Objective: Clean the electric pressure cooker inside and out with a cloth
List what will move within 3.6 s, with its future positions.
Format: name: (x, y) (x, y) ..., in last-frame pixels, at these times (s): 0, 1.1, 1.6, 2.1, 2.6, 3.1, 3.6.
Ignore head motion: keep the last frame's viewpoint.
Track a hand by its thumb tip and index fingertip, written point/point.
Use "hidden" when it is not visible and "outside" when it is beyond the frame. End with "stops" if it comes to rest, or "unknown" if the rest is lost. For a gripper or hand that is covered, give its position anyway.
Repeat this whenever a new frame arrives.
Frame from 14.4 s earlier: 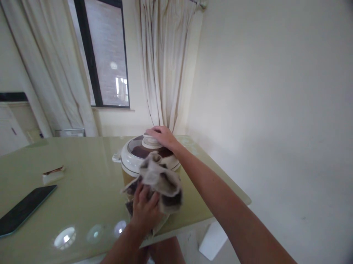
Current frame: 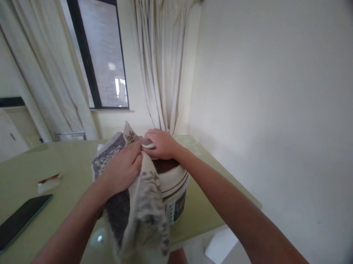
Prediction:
beige cloth with gray pattern: (135, 198) (140, 192) (137, 195) (142, 211) (147, 225) (161, 209) (144, 195)
left hand: (142, 154)/(147, 142) (143, 172)/(146, 160) (140, 180)/(147, 164) unknown
right hand: (139, 150)/(145, 145) (143, 136)/(147, 145) (149, 130)/(149, 142) (146, 130)/(149, 143) (146, 130)/(149, 143) (147, 129)/(149, 143) (159, 120)/(150, 139)

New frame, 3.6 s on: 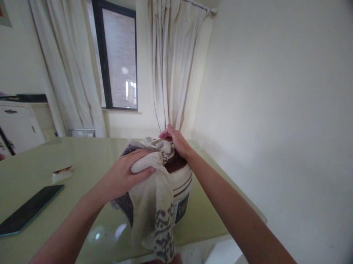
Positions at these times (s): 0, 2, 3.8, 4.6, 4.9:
beige cloth with gray pattern: (152, 191) (157, 221) hidden (148, 221) (171, 231)
white and gold electric pressure cooker: (168, 183) (168, 183) (161, 184) (172, 195) (175, 188)
left hand: (154, 167)/(156, 155) (162, 210)/(147, 193) unknown
right hand: (169, 122)/(160, 138) (162, 125)/(158, 140) (152, 137)/(157, 138) (159, 148)/(162, 148) (168, 150)/(166, 145)

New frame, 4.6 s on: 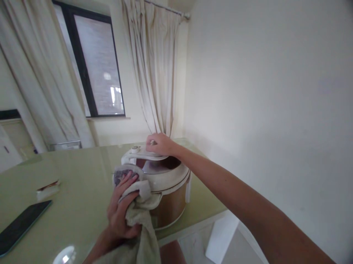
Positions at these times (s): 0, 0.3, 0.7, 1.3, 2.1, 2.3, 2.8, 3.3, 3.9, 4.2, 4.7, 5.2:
beige cloth with gray pattern: (138, 213) (158, 216) (137, 226) (143, 225) (151, 223) (146, 221) hidden hidden (132, 174) (133, 173) (143, 183) (127, 185)
white and gold electric pressure cooker: (159, 187) (160, 181) stops
left hand: (141, 211)/(141, 192) (158, 195)/(165, 191) (127, 186)/(127, 170) unknown
right hand: (145, 148)/(148, 147) (153, 148)/(151, 145) (149, 146)/(149, 143) (148, 137)/(149, 142) (151, 136)/(153, 141) (151, 137)/(152, 141) (149, 138)/(151, 143) (149, 132)/(151, 138) (146, 134)/(154, 139) (142, 136)/(156, 139) (146, 142)/(153, 139) (147, 140)/(153, 140)

